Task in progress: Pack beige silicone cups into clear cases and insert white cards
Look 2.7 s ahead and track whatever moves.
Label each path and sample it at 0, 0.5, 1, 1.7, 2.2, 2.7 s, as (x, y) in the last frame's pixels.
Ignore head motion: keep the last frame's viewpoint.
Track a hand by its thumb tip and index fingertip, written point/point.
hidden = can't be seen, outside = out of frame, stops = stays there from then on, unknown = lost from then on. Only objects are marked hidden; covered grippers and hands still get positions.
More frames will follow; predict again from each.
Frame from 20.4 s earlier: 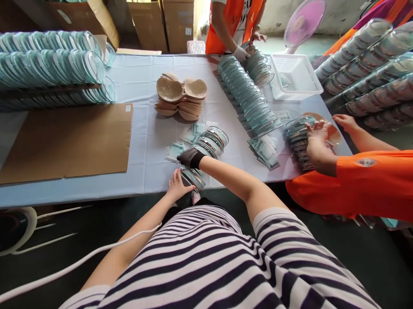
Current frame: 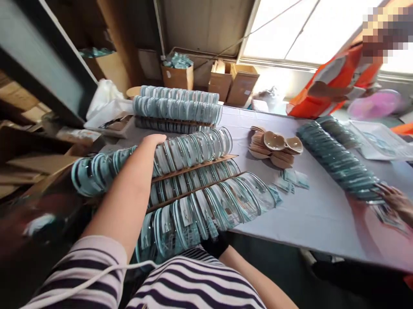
cardboard divider strip: hidden hidden (177, 142) (186, 141) (123, 158) (36, 156)

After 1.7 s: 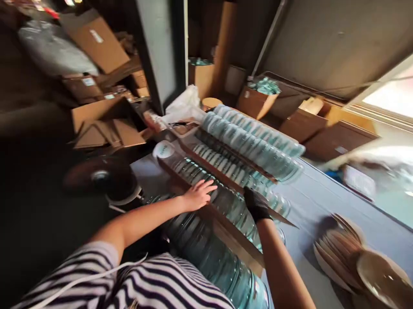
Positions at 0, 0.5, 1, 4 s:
cardboard divider strip: (232, 183) (167, 170) (121, 130) hidden
left hand: (208, 202)/(206, 202) (152, 146)/(149, 147) (126, 128)/(128, 125) (170, 173)/(171, 170)
right hand: (244, 193)/(241, 192) (208, 200)/(210, 196) (134, 143)/(138, 142) (292, 301)/(316, 296)

